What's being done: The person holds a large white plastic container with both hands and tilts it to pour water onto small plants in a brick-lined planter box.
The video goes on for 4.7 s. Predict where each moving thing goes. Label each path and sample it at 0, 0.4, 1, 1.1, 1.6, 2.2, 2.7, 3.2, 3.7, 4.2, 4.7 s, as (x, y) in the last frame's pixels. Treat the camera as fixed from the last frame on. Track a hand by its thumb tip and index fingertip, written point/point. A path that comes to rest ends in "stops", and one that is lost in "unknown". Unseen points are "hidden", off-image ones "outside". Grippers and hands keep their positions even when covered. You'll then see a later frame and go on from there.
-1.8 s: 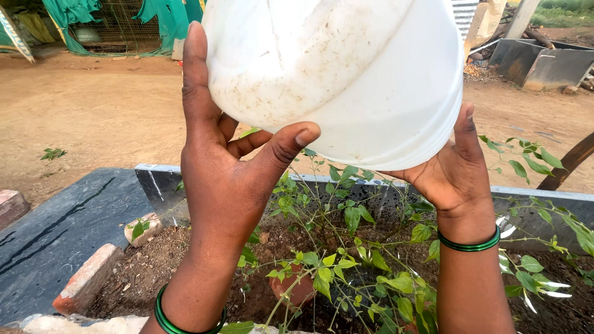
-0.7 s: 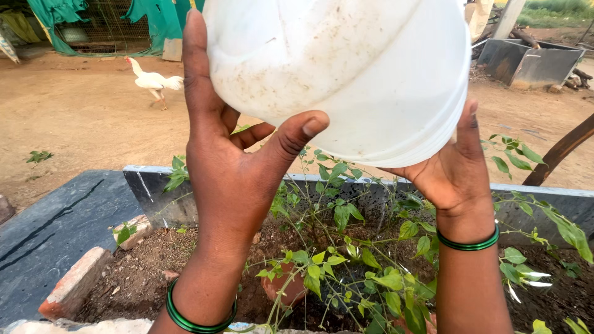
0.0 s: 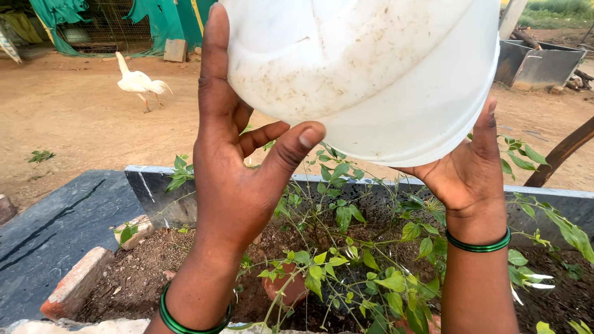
large white plastic jug: (364, 65) (353, 61) (300, 66) (296, 66) (291, 69) (300, 74) (305, 74) (298, 76) (286, 70) (273, 76) (288, 75)
left hand: (323, 129)/(211, 32) (290, 129)/(188, 34) (183, 142)/(94, 48) (175, 139)/(96, 53) (198, 139)/(100, 56) (220, 147)/(107, 56) (229, 157)/(110, 68) (230, 168)/(95, 70) (241, 172)/(90, 72) (241, 170)/(80, 80) (259, 153)/(115, 75)
right hand: (496, 108)/(426, 77) (498, 108)/(434, 70) (458, 130)/(416, 75) (446, 139)/(422, 76) (422, 147)/(397, 91) (435, 147)/(405, 96) (432, 145)/(401, 96) (421, 154)/(386, 103) (400, 148)/(368, 104) (385, 149)/(345, 108) (388, 142)/(344, 104)

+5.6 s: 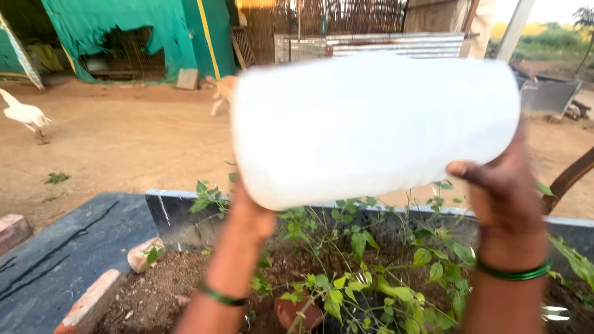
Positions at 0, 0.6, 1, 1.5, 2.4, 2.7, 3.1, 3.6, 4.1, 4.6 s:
large white plastic jug: (371, 128) (334, 66) (328, 73) (281, 83) (64, 76) outside outside (123, 73) (284, 70) (391, 83)
left hand: (247, 137)/(276, 126) (269, 141)/(297, 124) (212, 129)/(225, 107) (102, 116)/(121, 107) outside outside outside (28, 178)/(53, 113) (213, 151)/(211, 103) (322, 151)/(313, 109)
right hand: (441, 160)/(471, 73) (390, 27)/outside (412, 64)/outside (421, 111)/(397, 53) (249, 115)/(221, 92) (186, 128)/(164, 111) (187, 122)/(160, 107) (271, 119)/(240, 104) (384, 131)/(344, 111) (498, 149)/(442, 122)

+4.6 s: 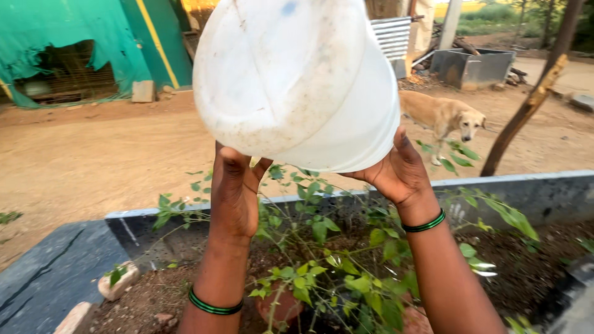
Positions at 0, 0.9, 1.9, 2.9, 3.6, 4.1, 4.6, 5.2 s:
large white plastic jug: (297, 82) (396, 83) (272, 96) (173, 115) (169, 117) (228, 108) (298, 100) (340, 99)
left hand: (229, 160)/(232, 117) (354, 149)/(317, 108) (204, 150)/(183, 96) (53, 188)/(25, 125) (45, 193)/outside (139, 171)/(79, 105) (224, 161)/(201, 104) (274, 152)/(249, 103)
right hand: (403, 130)/(363, 110) (477, 135)/(431, 112) (371, 131)/(330, 115) (296, 151)/(271, 130) (302, 151)/(271, 124) (344, 139)/(304, 114) (408, 134)/(365, 106) (448, 132)/(398, 101)

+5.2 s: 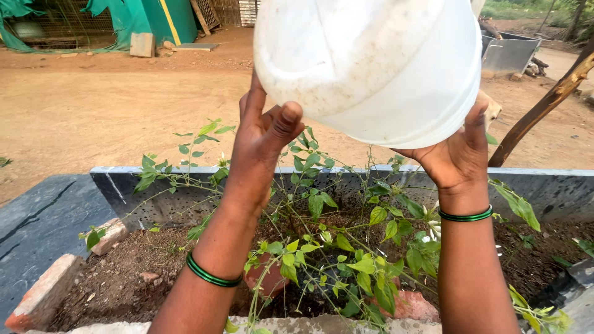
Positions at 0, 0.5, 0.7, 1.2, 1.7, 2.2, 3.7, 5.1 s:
large white plastic jug: (369, 60) (288, 63) (257, 67) (213, 72) (243, 71) (315, 68) (475, 57) outside
left hand: (293, 109)/(264, 56) (183, 112)/(181, 65) (144, 120)/(150, 70) (75, 122)/(92, 71) (122, 110)/(129, 61) (219, 104)/(209, 55) (401, 71)/(376, 51) outside
right hand: (487, 109)/(427, 73) (413, 106)/(366, 74) (381, 108)/(341, 77) (336, 113)/(304, 85) (358, 112)/(324, 84) (427, 112)/(386, 80) (568, 116)/(523, 95) (82, 90)/(72, 78)

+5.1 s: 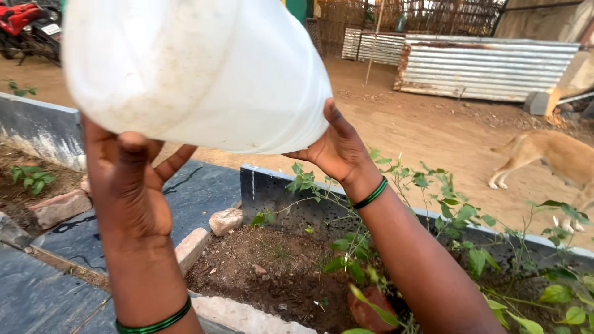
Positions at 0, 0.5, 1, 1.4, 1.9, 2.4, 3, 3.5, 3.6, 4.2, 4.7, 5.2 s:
large white plastic jug: (197, 70) (304, 85) (510, 106) (575, 121) (526, 107) (491, 112) (505, 115) (514, 113) (510, 114) (527, 119) (503, 136) (482, 132)
left hand: (142, 133)/(113, 82) (248, 143)/(225, 95) (450, 151)/(401, 97) (484, 164)/(441, 113) (405, 158)/(408, 110) (408, 144)/(383, 88) (393, 127)/(407, 99) (432, 132)/(409, 88) (434, 131)/(400, 92) (410, 123)/(424, 108) (357, 116)/(385, 97) (332, 130)/(359, 117)
right hand: (333, 103)/(299, 90) (430, 117)/(394, 98) outside/(584, 140) outside outside outside/(561, 135) outside/(588, 134) outside/(589, 126) outside/(588, 127) outside outside outside

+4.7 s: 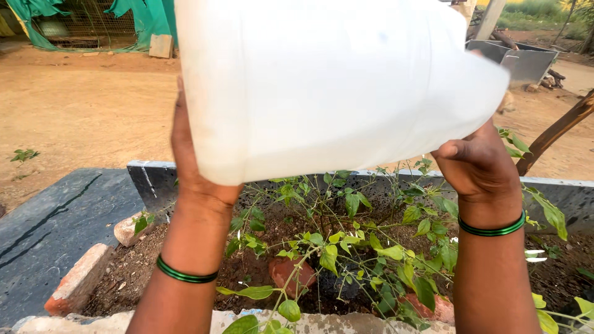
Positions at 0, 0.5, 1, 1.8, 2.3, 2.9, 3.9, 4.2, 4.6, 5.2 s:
large white plastic jug: (329, 83) (321, 83) (318, 87) (318, 72) (315, 77) (338, 71) (303, 76) (291, 73) (292, 70) (305, 74)
left hand: (183, 81)/(223, 58) (182, 104)/(214, 85) (197, 124)/(213, 123) (191, 102)/(214, 79) (184, 105)/(201, 90) (187, 86)/(213, 73) (180, 109)/(210, 85) (165, 100)/(194, 71) (157, 94)/(185, 69) (179, 108)/(200, 82)
right hand: (457, 138)/(447, 61) (475, 103)/(431, 66) (442, 108)/(411, 83) (449, 128)/(483, 45) (436, 143)/(462, 46) (456, 127)/(455, 51) (422, 113)/(439, 66) (397, 128)/(441, 59) (398, 124)/(447, 60) (414, 124)/(459, 66)

